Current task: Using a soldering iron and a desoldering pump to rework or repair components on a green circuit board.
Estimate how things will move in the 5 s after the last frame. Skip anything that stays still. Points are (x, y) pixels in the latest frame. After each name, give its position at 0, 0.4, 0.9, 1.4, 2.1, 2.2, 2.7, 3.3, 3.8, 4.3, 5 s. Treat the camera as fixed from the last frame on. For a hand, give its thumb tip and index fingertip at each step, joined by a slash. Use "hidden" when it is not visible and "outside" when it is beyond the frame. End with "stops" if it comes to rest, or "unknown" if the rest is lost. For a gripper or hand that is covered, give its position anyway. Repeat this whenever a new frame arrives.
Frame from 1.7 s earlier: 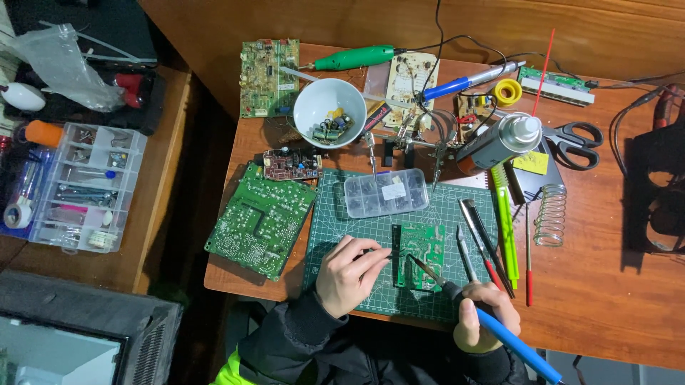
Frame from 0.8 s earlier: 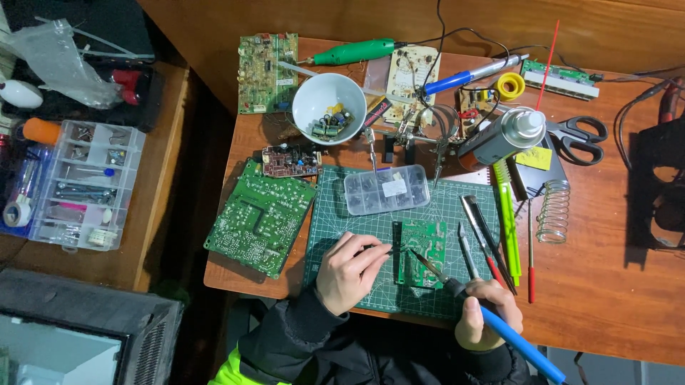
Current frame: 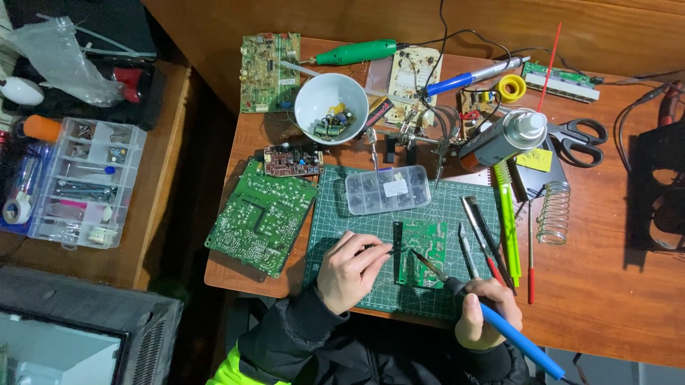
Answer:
small black tweezers: (380, 248) (380, 247) (380, 247) (380, 246) (378, 239) (378, 237) (376, 231) (376, 230) hidden hidden hidden
left hand: (386, 254)/(388, 244) (386, 254)/(388, 244) (386, 254)/(388, 243) (383, 251)/(386, 241) (374, 244)/(381, 234) (373, 242)/(381, 234) (371, 241)/(378, 232) (381, 245)/(382, 229) (409, 291)/(414, 228) (407, 290)/(421, 231) (406, 281)/(407, 248)
right hand: (472, 294)/(470, 291) (471, 296)/(470, 292) (470, 298)/(470, 295) (473, 300)/(472, 297) (473, 299)/(472, 297) (473, 299)/(472, 297) (470, 299)/(470, 297) (477, 300)/(476, 298) (485, 303)/(483, 300) (485, 305)/(483, 302) (482, 309)/(483, 307)

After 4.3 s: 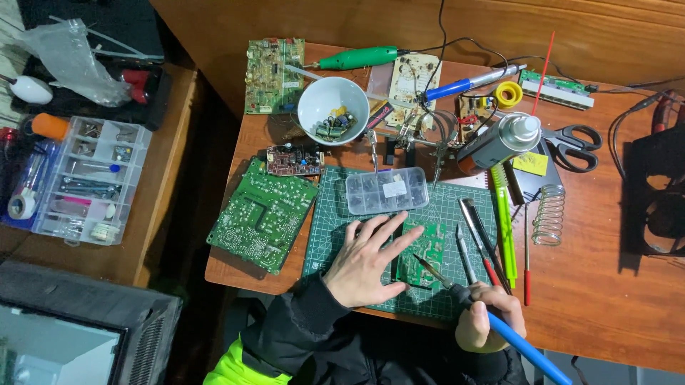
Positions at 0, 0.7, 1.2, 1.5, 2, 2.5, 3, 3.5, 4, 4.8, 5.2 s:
left hand: (405, 287)/(419, 229) (404, 279)/(405, 245) (408, 281)/(405, 247) (408, 281)/(403, 250) (410, 276)/(401, 254) (409, 272)/(402, 254) (407, 276)/(399, 248) (403, 275)/(392, 252) (405, 274)/(390, 256) stops
right hand: (481, 302)/(479, 300) (478, 307)/(479, 305) (480, 305)/(480, 299) (478, 308)/(480, 301) (469, 308)/(473, 306) (468, 310)/(470, 306) (472, 308)/(474, 305) (469, 304)/(471, 300) stops

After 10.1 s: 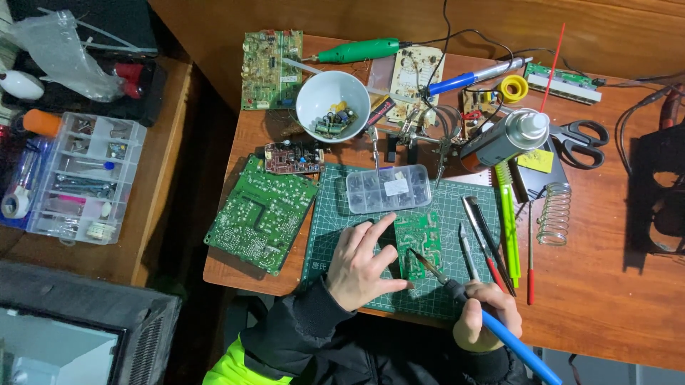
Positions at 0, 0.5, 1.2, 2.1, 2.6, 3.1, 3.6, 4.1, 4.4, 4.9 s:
right hand: (473, 300)/(474, 296) (470, 301)/(472, 296) (478, 301)/(477, 297) (475, 301)/(477, 297) (478, 304)/(478, 298) (478, 304)/(477, 298) (479, 308)/(480, 302) (477, 306)/(475, 302) (480, 310)/(480, 307) (484, 310)/(485, 308)

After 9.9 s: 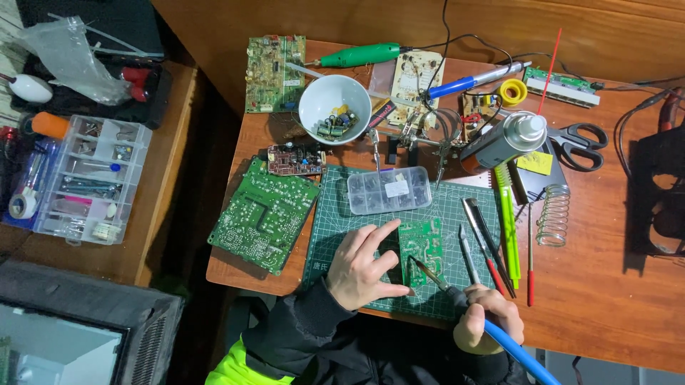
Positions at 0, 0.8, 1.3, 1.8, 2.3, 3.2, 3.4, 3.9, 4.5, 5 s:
left hand: (408, 287)/(383, 267) (406, 284)/(384, 264) (407, 285)/(384, 265) (411, 286)/(384, 264) (412, 285)/(385, 264) (409, 287)/(383, 265) (403, 283)/(383, 263) (400, 279)/(385, 258) (401, 281)/(392, 254) (399, 279)/(383, 266)
right hand: (477, 305)/(476, 307) (475, 309)/(476, 310) (471, 308)/(472, 307) (464, 314)/(468, 312) (463, 311)/(465, 308) (475, 309)/(477, 311) (483, 309)/(486, 309) stops

